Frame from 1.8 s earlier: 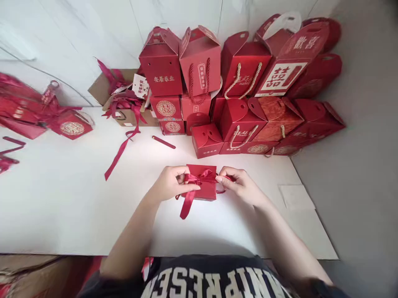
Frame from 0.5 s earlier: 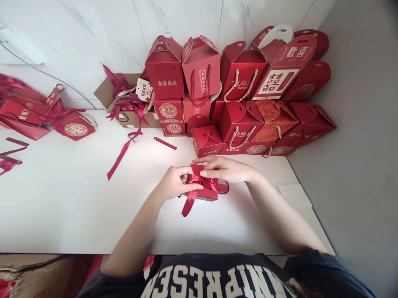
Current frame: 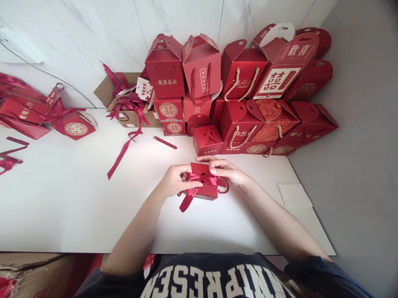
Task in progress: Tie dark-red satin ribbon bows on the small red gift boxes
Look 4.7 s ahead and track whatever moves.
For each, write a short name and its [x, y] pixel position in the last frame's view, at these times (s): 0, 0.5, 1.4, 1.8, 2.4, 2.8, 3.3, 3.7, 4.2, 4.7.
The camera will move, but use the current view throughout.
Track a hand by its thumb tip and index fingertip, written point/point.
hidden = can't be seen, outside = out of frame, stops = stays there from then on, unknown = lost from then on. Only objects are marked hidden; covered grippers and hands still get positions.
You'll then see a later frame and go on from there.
left hand: [202, 185]/[195, 181] [192, 179]/[185, 182] [201, 187]/[193, 184] [197, 187]/[185, 183] [189, 174]/[182, 182] [189, 173]/[185, 184] [199, 174]/[185, 181] [206, 180]/[186, 182] [195, 177]/[184, 183] [203, 190]/[187, 185]
right hand: [210, 171]/[214, 178] [213, 171]/[217, 178] [213, 170]/[217, 176] [213, 170]/[218, 177] [214, 170]/[218, 177] [212, 176]/[211, 172] [196, 214]/[186, 210] [218, 216]/[209, 218] [227, 171]/[218, 171] [211, 177]/[218, 182]

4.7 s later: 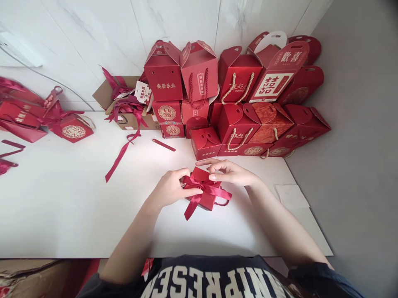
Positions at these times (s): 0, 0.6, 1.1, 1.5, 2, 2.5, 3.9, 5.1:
left hand: [202, 192]/[185, 187] [203, 186]/[201, 186] [193, 183]/[191, 179] [191, 187]/[183, 188] [192, 186]/[179, 193] [194, 181]/[181, 189] [194, 192]/[180, 185] [191, 181]/[175, 188]
right hand: [209, 179]/[217, 184] [207, 178]/[213, 184] [216, 165]/[213, 168] [225, 183]/[230, 194] [219, 187]/[222, 195] [220, 182]/[223, 192] [203, 179]/[207, 181] [219, 185]/[222, 184]

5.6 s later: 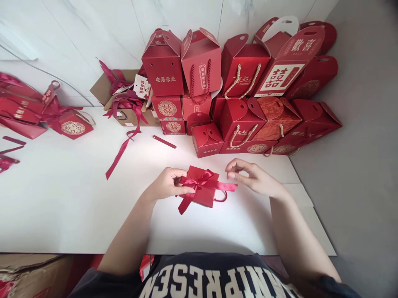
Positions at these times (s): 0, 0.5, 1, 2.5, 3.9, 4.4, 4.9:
left hand: [195, 191]/[181, 189] [195, 192]/[185, 190] [193, 185]/[186, 189] [196, 184]/[175, 184] [199, 177]/[178, 179] [197, 185]/[186, 180] [197, 188]/[187, 186]
right hand: [230, 175]/[229, 175] [206, 181]/[211, 183] [208, 177]/[215, 184] [207, 176]/[221, 184] [194, 206]/[190, 208] [213, 178]/[207, 169] [204, 189]/[198, 169]

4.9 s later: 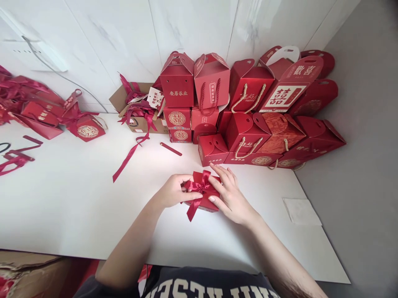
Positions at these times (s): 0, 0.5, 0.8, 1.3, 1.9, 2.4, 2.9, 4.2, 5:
small red gift box with satin ribbon bow: [203, 191] [203, 192] [203, 191] [203, 192] [203, 192] [205, 192] [205, 192] [196, 187] [200, 186]
left hand: [202, 195]/[192, 193] [201, 197]/[190, 195] [201, 196]/[191, 193] [200, 197]/[194, 192] [196, 181]/[196, 173] [204, 190]/[202, 182] [205, 192]/[204, 187] [182, 172]/[181, 185] [187, 177]/[183, 189]
right hand: [209, 197]/[204, 177] [227, 182]/[222, 180] [227, 180]/[226, 177] [228, 191]/[231, 191] [228, 183]/[221, 184] [213, 196]/[209, 182] [214, 193]/[206, 181] [208, 186]/[208, 188] [209, 187]/[212, 192]

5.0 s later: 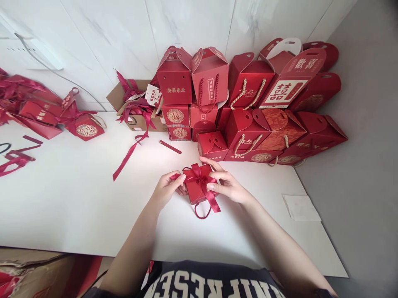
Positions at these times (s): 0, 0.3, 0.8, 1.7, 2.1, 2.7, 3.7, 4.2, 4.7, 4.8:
left hand: [187, 175]/[182, 187] [186, 175]/[181, 186] [184, 179]/[181, 189] [169, 176]/[166, 175] [81, 170]/[38, 181] [105, 167]/[94, 167] [201, 183]/[199, 183] [202, 183]/[200, 183] [185, 181]/[190, 171] [184, 183]/[192, 174]
right hand: [208, 185]/[211, 190] [215, 171]/[219, 184] [213, 174]/[219, 185] [224, 174]/[213, 170] [234, 169]/[221, 162] [230, 167]/[220, 164] [210, 182]/[214, 183] [213, 183]/[216, 182] [213, 172]/[208, 162] [212, 184]/[204, 168]

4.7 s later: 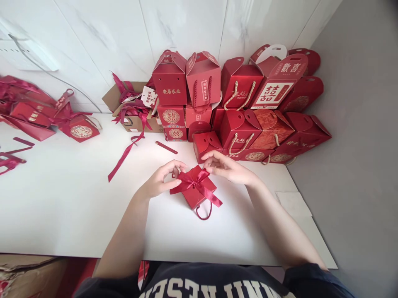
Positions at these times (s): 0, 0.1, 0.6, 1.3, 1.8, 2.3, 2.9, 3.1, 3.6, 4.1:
small red gift box with satin ribbon bow: [197, 187] [196, 188] [195, 190] [198, 187] [198, 186] [197, 186] [201, 183] stops
left hand: [181, 180]/[186, 170] [180, 182]/[188, 173] [185, 175]/[187, 178] [185, 177]/[182, 182] [193, 187]/[181, 185] [190, 196]/[175, 212] [189, 187]/[188, 194] [189, 188]/[184, 196] [188, 188]/[180, 196] [187, 206]/[182, 208]
right hand: [208, 170]/[202, 161] [207, 182]/[199, 167] [204, 176]/[206, 177] [201, 165]/[194, 171] [208, 173]/[203, 170] [200, 175]/[204, 176] [207, 171]/[212, 181] [209, 171]/[213, 180] [210, 171]/[214, 179] [209, 162]/[214, 175]

